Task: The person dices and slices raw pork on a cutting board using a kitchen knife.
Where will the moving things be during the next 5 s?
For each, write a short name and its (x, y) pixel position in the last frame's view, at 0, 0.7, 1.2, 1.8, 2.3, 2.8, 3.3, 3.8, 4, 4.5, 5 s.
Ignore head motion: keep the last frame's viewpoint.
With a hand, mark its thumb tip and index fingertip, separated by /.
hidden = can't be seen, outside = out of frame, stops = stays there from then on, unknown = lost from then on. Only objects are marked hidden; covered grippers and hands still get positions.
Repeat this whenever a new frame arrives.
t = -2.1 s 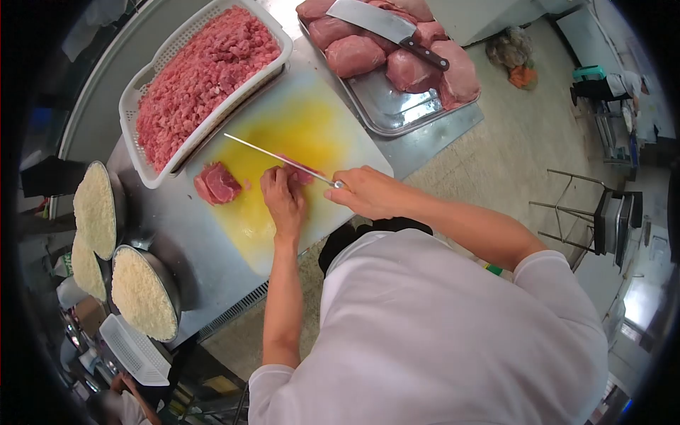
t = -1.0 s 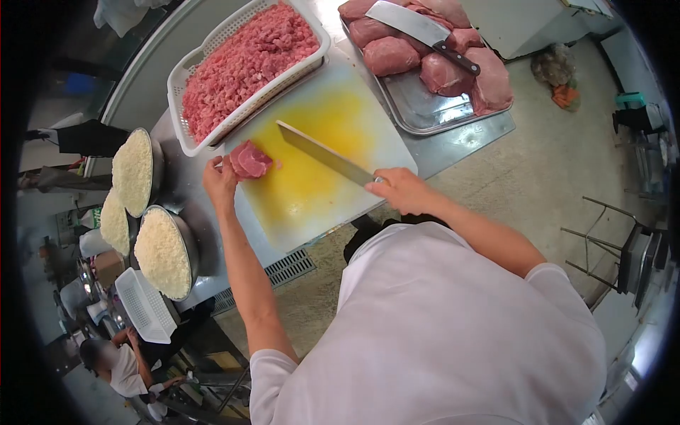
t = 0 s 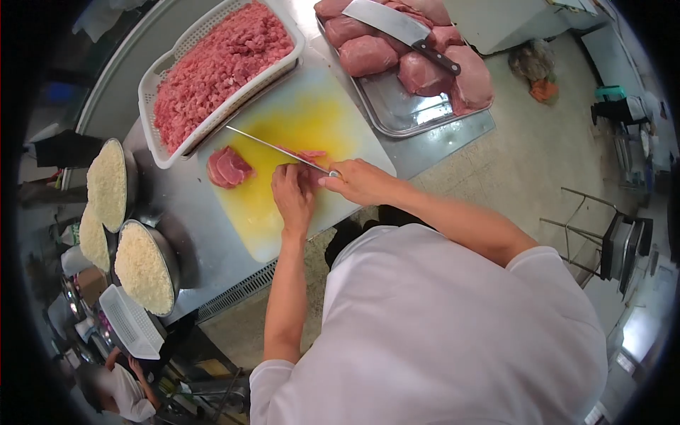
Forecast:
wooden-handled kitchen knife: (293, 155) (289, 167) (307, 176) (319, 158) (308, 167) (319, 161) (319, 159) (307, 176) (312, 170) (270, 168) (265, 164)
stack of raw pork slices: (229, 168) (229, 168) (226, 164) (241, 158) (267, 165) (266, 168) (268, 169) (289, 177) (285, 178) (286, 174) (284, 167)
small raw pork slice: (307, 165) (309, 167) (325, 155) stops
left hand: (303, 178)/(304, 171) (304, 187)/(304, 182) (236, 165)/(206, 158) (252, 160)/(234, 147) (275, 169)/(256, 142) (280, 167)/(275, 160) (274, 179)/(259, 161) (286, 177)/(265, 164) (271, 179)/(259, 172) (281, 179)/(274, 162) (278, 177)/(272, 167)
right hand: (324, 185)/(334, 182) (315, 194)/(313, 177) (342, 202)/(358, 208) (351, 185)/(366, 195) (341, 198)/(354, 199) (352, 186)/(367, 196) (350, 184)/(361, 192) (344, 208)/(359, 204) (351, 203)/(364, 200) (302, 188)/(313, 180) (296, 184)/(304, 174)

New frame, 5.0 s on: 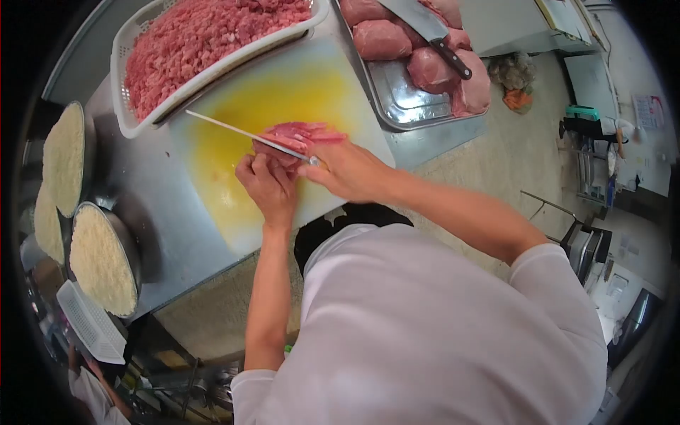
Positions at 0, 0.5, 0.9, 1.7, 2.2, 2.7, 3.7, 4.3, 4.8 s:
wooden-handled kitchen knife: (266, 141) (272, 156) (278, 163) (275, 173) (253, 155) (256, 165) (324, 151) (305, 152) (338, 139)
stack of raw pork slices: (279, 147) (281, 148) (280, 151) (279, 152) (280, 148) (278, 149) (281, 151) (271, 125) (294, 146)
small raw pork slice: (320, 135) (320, 135) (320, 135) (320, 135) (320, 135) (320, 135) (320, 135) (287, 167) hidden
left hand: (273, 158)/(268, 145) (273, 164)/(267, 151) (273, 170)/(269, 159) (271, 176)/(266, 164) (270, 176)/(271, 172) (269, 181)/(269, 175) (272, 175)/(265, 171) (291, 125)/(260, 104) (309, 151)/(278, 128)
right hand: (303, 169)/(309, 158) (309, 190)/(314, 176) (327, 202)/(335, 187) (326, 209)/(334, 193) (295, 184)/(306, 171) (299, 192)/(303, 177) (353, 183)/(357, 170) (297, 197)/(302, 202) (369, 178)/(372, 182)

